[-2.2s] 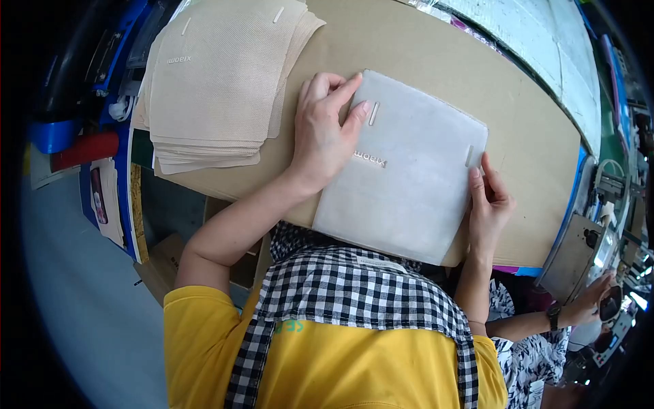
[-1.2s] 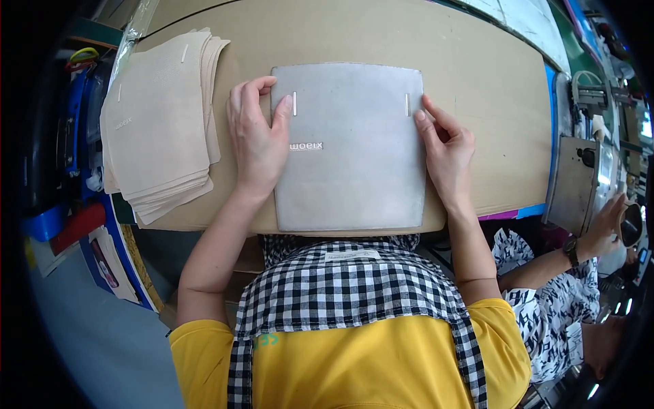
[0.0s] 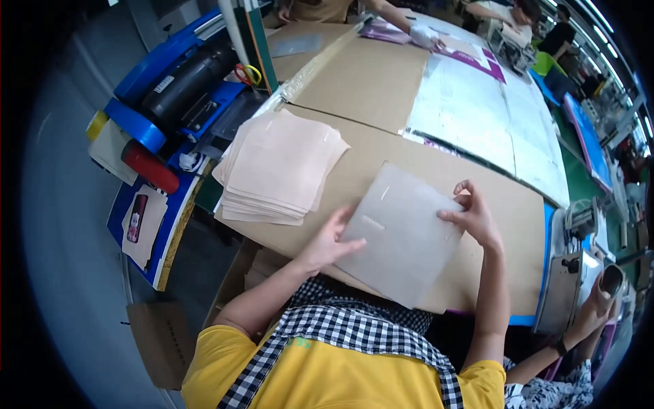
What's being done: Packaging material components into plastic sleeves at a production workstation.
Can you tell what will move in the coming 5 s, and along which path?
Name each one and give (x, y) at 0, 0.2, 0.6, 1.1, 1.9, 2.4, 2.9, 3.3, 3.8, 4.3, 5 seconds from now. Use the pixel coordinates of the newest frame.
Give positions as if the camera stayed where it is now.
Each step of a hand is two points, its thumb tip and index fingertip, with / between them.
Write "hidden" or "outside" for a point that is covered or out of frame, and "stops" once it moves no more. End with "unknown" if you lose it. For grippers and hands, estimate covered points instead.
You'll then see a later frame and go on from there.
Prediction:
slotted metal plate: (401, 233) (428, 203) (335, 30) hidden hidden hidden hidden hidden (299, 41) stops
beige fabric sheet: (281, 158) (281, 158) (281, 158) (292, 154) (411, 238) (400, 237) stops
left hand: (363, 243)/(353, 209) (391, 215)/(397, 207) (301, 38)/(304, 48) (289, 154)/(290, 152) (369, 266)/(376, 241) (374, 173)/(377, 170) (374, 176)/(376, 171) (350, 247)/(357, 236) (378, 147)/(376, 138) (376, 154)/(373, 146) (378, 158)/(374, 147)
right hand: (441, 212)/(451, 199) (479, 188)/(472, 183) (480, 215)/(467, 210) (409, 220)/(397, 218) (468, 219)/(468, 214) (433, 253)/(441, 232) (410, 279)/(424, 252) (418, 273)/(431, 246) (439, 261)/(452, 238) (490, 176)/(497, 165) (472, 108)/(470, 116)

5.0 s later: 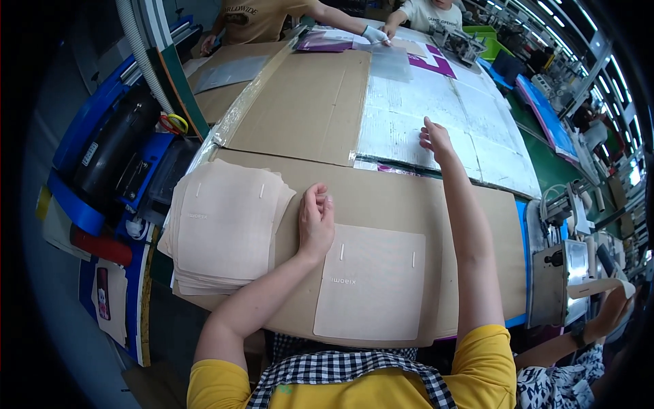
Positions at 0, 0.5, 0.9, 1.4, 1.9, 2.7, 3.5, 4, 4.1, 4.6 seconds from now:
slotted metal plate: hidden hidden (320, 96) (320, 96) (320, 110) (322, 110) (547, 176) outside hidden (397, 250)
left hand: (329, 200)/(323, 188) (327, 197)/(322, 187) (327, 194)/(321, 183) (330, 194)/(322, 182) (333, 192)/(325, 181) (336, 195)/(330, 183) (332, 167)/(336, 174) (358, 182)/(369, 200) (354, 179)/(366, 195) (282, 84)/(305, 82)
right hand: (425, 119)/(423, 126) (438, 118)/(428, 127) (422, 110)/(413, 120) (381, 112)/(385, 118) (383, 110)/(384, 117) (398, 107)/(398, 101) (513, 140)/(516, 131) (510, 192)/(508, 179) (488, 225)/(486, 225) (508, 92)/(483, 88)

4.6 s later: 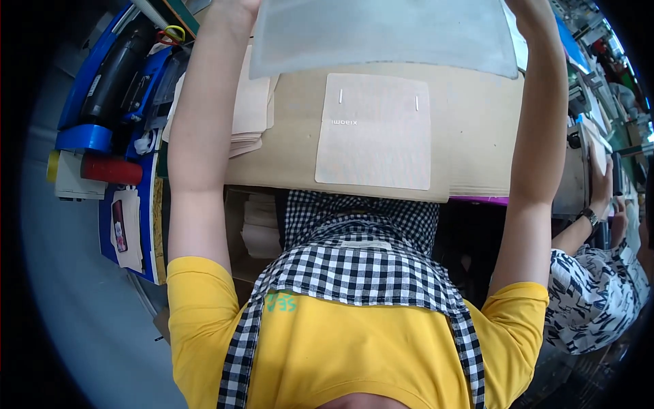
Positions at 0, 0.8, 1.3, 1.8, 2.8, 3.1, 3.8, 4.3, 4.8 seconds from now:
slotted metal plate: (383, 29) (363, 91) (368, 98) (363, 98) (386, 116) (387, 117) (380, 112) (383, 101) (342, 20)
left hand: outside (341, 86)/(333, 75) (342, 98)/(335, 84) (342, 99)/(336, 84) (338, 99)/(329, 83) (338, 99)/(329, 83) (338, 96)/(330, 84) (380, 141)/(377, 103) (348, 69)/(352, 69)
right hand: outside (444, 117)/(449, 106) (438, 123)/(445, 113) (437, 123)/(444, 112) (431, 126)/(435, 116) (431, 126)/(433, 116) (430, 128)/(434, 112) (406, 107)/(415, 91) (459, 39)/(476, 18)

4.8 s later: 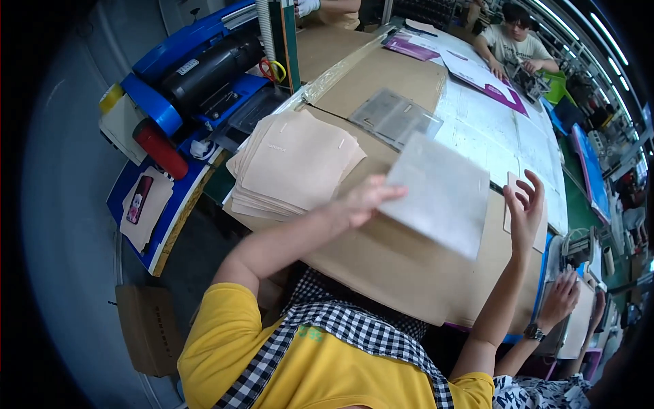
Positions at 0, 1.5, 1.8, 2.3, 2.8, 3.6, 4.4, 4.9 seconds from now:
beige fabric sheet: (294, 158) (419, 221) (415, 239) (412, 239) (405, 252) (406, 259) (410, 256) (408, 249)
beige fabric sheet: hidden (354, 178) (344, 179) (305, 159) stops
left hand: (404, 190)/(406, 188) (337, 189)/(342, 174) (319, 179)/(320, 177) (359, 237)/(376, 215) (360, 254)/(372, 235) (406, 232)/(421, 211) (373, 243)/(384, 219) (373, 270)/(377, 232)
right hand: (499, 191)/(520, 173) (458, 239)/(453, 233) (461, 240)/(461, 238) (376, 289)/(377, 259) (415, 282)/(407, 269) (377, 291)/(379, 290) (456, 265)/(459, 247) (457, 253)/(459, 235)

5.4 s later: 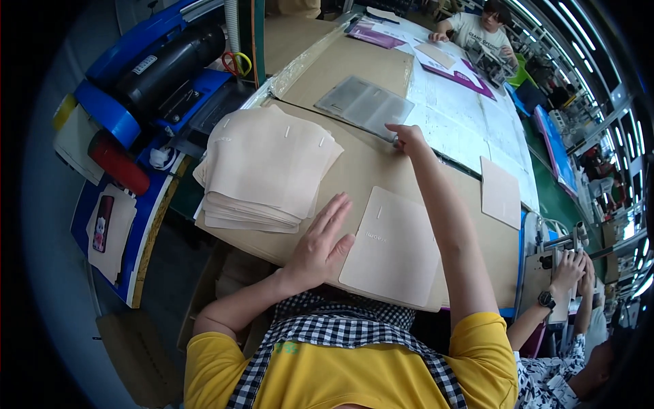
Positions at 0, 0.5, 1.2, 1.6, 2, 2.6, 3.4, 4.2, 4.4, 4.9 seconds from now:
shiny slotted metal plate: (365, 106) (417, 146) (408, 258) (400, 246) (397, 243) stops
left hand: (354, 239)/(350, 203) (359, 67)/(376, 80) (379, 209)/(372, 198) (370, 210)/(364, 195) (367, 213)/(364, 198) (369, 213)/(365, 199) (362, 213)/(360, 198) (386, 324)/(401, 303) stops
right hand: (388, 126)/(393, 134) (437, 209)/(441, 192) (454, 252)/(457, 244) (444, 242)/(449, 233) (438, 244)/(444, 237) (439, 245)/(445, 237) (434, 243)/(438, 237) (436, 233)/(437, 226) stops

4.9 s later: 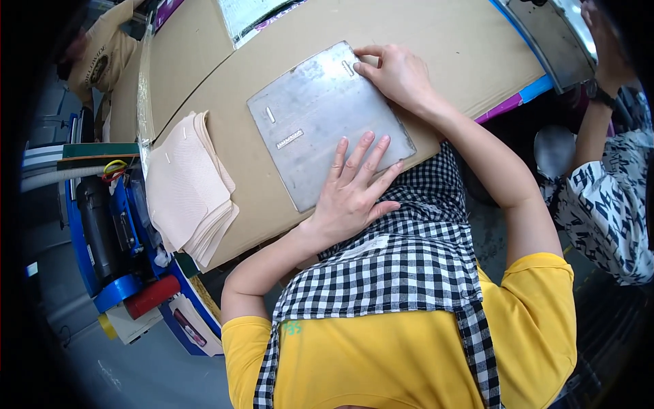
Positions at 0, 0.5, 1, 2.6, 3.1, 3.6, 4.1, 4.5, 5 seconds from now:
shiny slotted metal plate: (327, 123) (327, 119) (334, 122) (103, 109) hidden hidden hidden hidden hidden
beige fabric sheet: (184, 182) (184, 182) (184, 182) (184, 182) (179, 180) (220, 184) (211, 177) (164, 179) (169, 185)
beige fabric sheet: hidden hidden hidden hidden hidden (328, 99) (315, 89) (331, 114) (328, 102)
left hand: (400, 204)/(398, 163) (398, 201)/(399, 150) (335, 164)/(303, 110) (148, 106)/(158, 105) (190, 171)/(192, 172) (274, 144)/(263, 124) (209, 197)/(198, 184) (131, 194)/(128, 197) (172, 186)/(165, 180)
right hand: (361, 65)/(363, 56) (363, 68)/(374, 60) (307, 81)/(301, 57) (385, 43)/(374, 27) (335, 139)/(326, 128) (360, 104)/(353, 89) (274, 115)/(253, 101) (270, 114)/(256, 96) (209, 90)/(205, 83)

